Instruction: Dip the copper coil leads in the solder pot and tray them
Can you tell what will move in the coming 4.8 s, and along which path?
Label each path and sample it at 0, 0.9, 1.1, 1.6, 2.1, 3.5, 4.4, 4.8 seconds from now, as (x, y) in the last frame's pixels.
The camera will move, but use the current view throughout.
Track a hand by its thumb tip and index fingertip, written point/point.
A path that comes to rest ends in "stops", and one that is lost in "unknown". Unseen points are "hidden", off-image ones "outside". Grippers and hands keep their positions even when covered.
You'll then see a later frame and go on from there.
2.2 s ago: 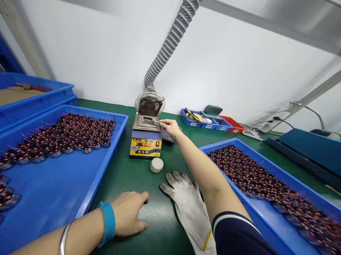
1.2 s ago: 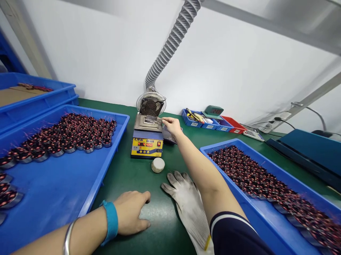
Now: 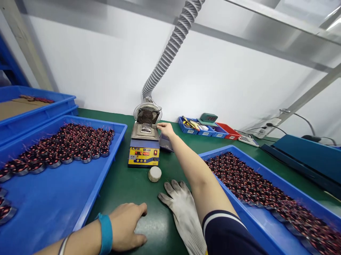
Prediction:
flat metal scraper: (154, 126) (155, 126) (154, 126) (155, 126) (153, 125) (159, 132) (149, 129) (155, 131)
left hand: (144, 238)/(146, 216) (156, 228)/(143, 218) (156, 225)/(143, 218) (160, 228)/(144, 220) unknown
right hand: (157, 125)/(155, 124) (157, 124)/(155, 124) (156, 124)/(155, 124) (157, 124)/(157, 124) (155, 124)/(155, 125) (160, 131)/(160, 131) (151, 128)/(152, 129) (156, 129)/(157, 129)

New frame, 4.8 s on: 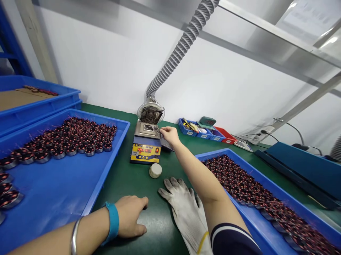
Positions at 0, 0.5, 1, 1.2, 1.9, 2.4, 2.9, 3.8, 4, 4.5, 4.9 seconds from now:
flat metal scraper: (157, 130) (153, 128) (155, 129) (153, 131) (153, 131) (165, 132) (174, 144) (170, 153) (177, 148) (155, 149) (136, 183)
small purple plastic bin: (166, 144) (166, 144) (166, 144) (166, 144) (166, 144) (166, 144) (166, 144) (171, 148) stops
left hand: (143, 228)/(146, 210) (143, 228)/(145, 211) (144, 227)/(146, 209) (144, 227)/(146, 210) (144, 227)/(146, 210) (146, 226)/(146, 210) (146, 224)/(146, 210) (146, 220)/(146, 208) (146, 218)/(146, 207) (66, 180)/(67, 172) (4, 224)/outside
right hand: (159, 128)/(160, 128) (154, 127)/(154, 127) (156, 128)/(157, 129) (156, 130)/(157, 130) (155, 129)/(156, 129) (167, 130)/(166, 131) (176, 148)/(174, 147) (177, 151)/(174, 152) (180, 147)/(177, 148) (159, 151)/(157, 148) (159, 159)/(156, 156)

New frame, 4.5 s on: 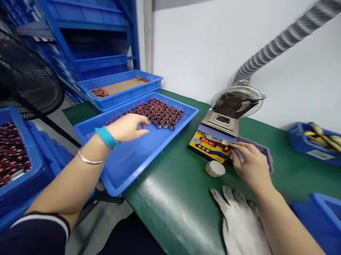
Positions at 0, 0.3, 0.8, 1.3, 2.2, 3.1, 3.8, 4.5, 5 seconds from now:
flat metal scraper: (226, 144) (191, 166) (181, 167) (228, 138) hidden hidden hidden hidden hidden
copper coil with leads: hidden hidden (126, 135) (126, 134) (206, 159) (206, 163) (238, 141) (244, 117) (243, 117)
left hand: (148, 133)/(148, 129) (123, 142)/(120, 143) (128, 142)/(123, 139) (132, 140)/(121, 138) (210, 162)/(198, 149) (206, 148)/(196, 144) (207, 171)/(199, 166) (200, 169)/(193, 164) (201, 170)/(194, 165)
right hand: (232, 150)/(229, 146) (228, 157)/(225, 152) (190, 159)/(187, 160) (229, 141)/(226, 141) (199, 166)/(204, 153) (198, 174)/(205, 159) (237, 141)/(236, 134) (240, 109)/(241, 117) (236, 110)/(238, 117)

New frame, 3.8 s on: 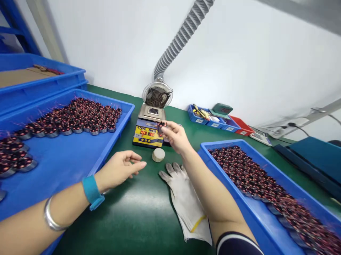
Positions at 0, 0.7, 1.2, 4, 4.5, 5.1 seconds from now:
copper coil with leads: (162, 127) (164, 107) (163, 107) (296, 239) hidden hidden
copper coil with leads: hidden hidden hidden hidden outside (70, 161)
right hand: (161, 128)/(160, 122) (160, 101)/(162, 107) (158, 102)/(161, 107) (293, 240)/(288, 231) (165, 197)/(157, 189) (132, 197)/(128, 185)

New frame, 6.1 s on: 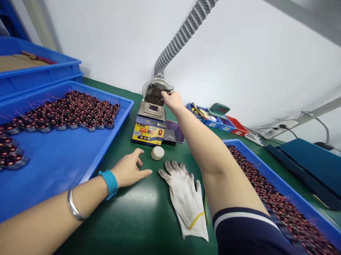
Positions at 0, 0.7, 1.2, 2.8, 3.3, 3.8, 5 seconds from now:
copper coil with leads: (166, 95) (161, 99) hidden outside hidden hidden hidden
right hand: (161, 90)/(162, 97) (156, 97)/(159, 100) unknown

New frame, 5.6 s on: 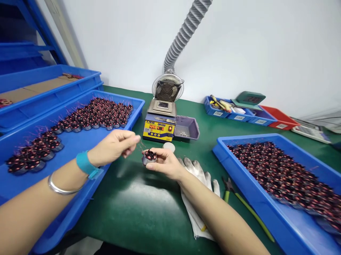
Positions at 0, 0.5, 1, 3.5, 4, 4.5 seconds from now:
copper coil with leads: (149, 157) (178, 114) (171, 92) hidden hidden hidden
copper coil with leads: hidden hidden hidden hidden (53, 146) (129, 135)
left hand: (142, 135)/(129, 148) (151, 168)/(145, 167) (148, 174)/(143, 170) unknown
right hand: (147, 169)/(145, 157) (173, 105)/(175, 111) (165, 90)/(170, 93) unknown

